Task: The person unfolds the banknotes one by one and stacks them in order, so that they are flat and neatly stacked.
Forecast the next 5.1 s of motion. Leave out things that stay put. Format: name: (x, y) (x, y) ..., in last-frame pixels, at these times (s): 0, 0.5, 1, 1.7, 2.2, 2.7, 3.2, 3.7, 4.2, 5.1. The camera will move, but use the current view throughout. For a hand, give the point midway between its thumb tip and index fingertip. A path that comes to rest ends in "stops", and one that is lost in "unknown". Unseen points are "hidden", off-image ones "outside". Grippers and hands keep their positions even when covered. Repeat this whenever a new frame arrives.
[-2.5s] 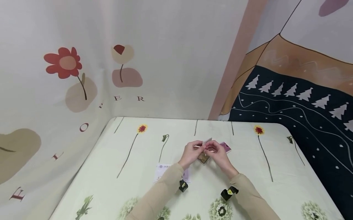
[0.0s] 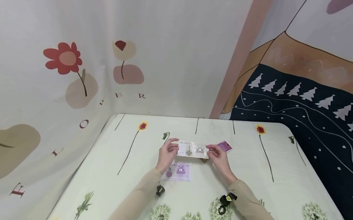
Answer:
pale green banknote: (192, 150) (188, 153) (182, 161) (174, 169) stops
left hand: (174, 145) (169, 151) (163, 158) (156, 166) (155, 168) (156, 168) (157, 170) (159, 170) (167, 168) (189, 164)
right hand: (203, 150) (198, 152) (192, 160) (183, 169) (182, 170) (181, 170) (182, 172) (184, 171) (199, 165) (223, 148)

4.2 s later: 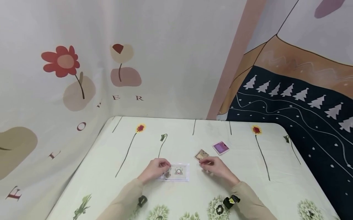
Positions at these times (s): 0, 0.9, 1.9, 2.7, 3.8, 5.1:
purple banknote: (221, 148) (220, 147) (220, 147) (220, 146) (219, 147) (207, 152)
left hand: (165, 169) (186, 164) (209, 156) (211, 149) (214, 150) (197, 151)
right hand: (196, 165) (220, 149) (221, 148) (222, 147) (217, 148) (211, 151)

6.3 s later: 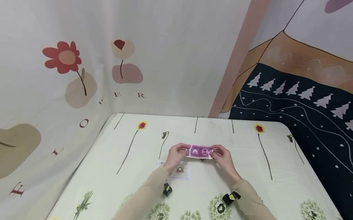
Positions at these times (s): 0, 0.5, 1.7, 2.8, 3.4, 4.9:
purple banknote: (199, 152) (194, 154) (174, 165) (173, 168) (173, 169) (168, 169)
left hand: (185, 151) (177, 152) (157, 165) (157, 170) (162, 169) (193, 154)
right hand: (206, 151) (201, 152) (181, 165) (180, 169) (188, 164) (201, 152)

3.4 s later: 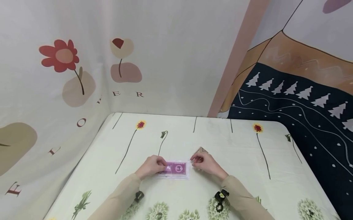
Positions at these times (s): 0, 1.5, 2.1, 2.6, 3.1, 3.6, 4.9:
brown banknote: hidden (201, 154) (201, 154) (201, 153) (199, 151) (198, 152) (190, 152)
left hand: (161, 168) (192, 154) (195, 154) (195, 150) (195, 149) (193, 148) (174, 147)
right hand: (187, 163) (200, 152) (200, 152) (197, 154) (195, 152) stops

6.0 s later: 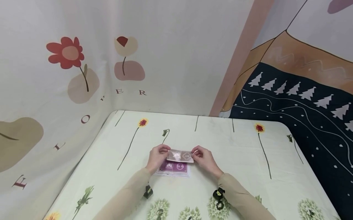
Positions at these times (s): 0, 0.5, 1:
brown banknote: (180, 156) (175, 163) (173, 165)
left hand: (164, 152) (158, 160) (158, 163)
right hand: (187, 155) (182, 161) (180, 164)

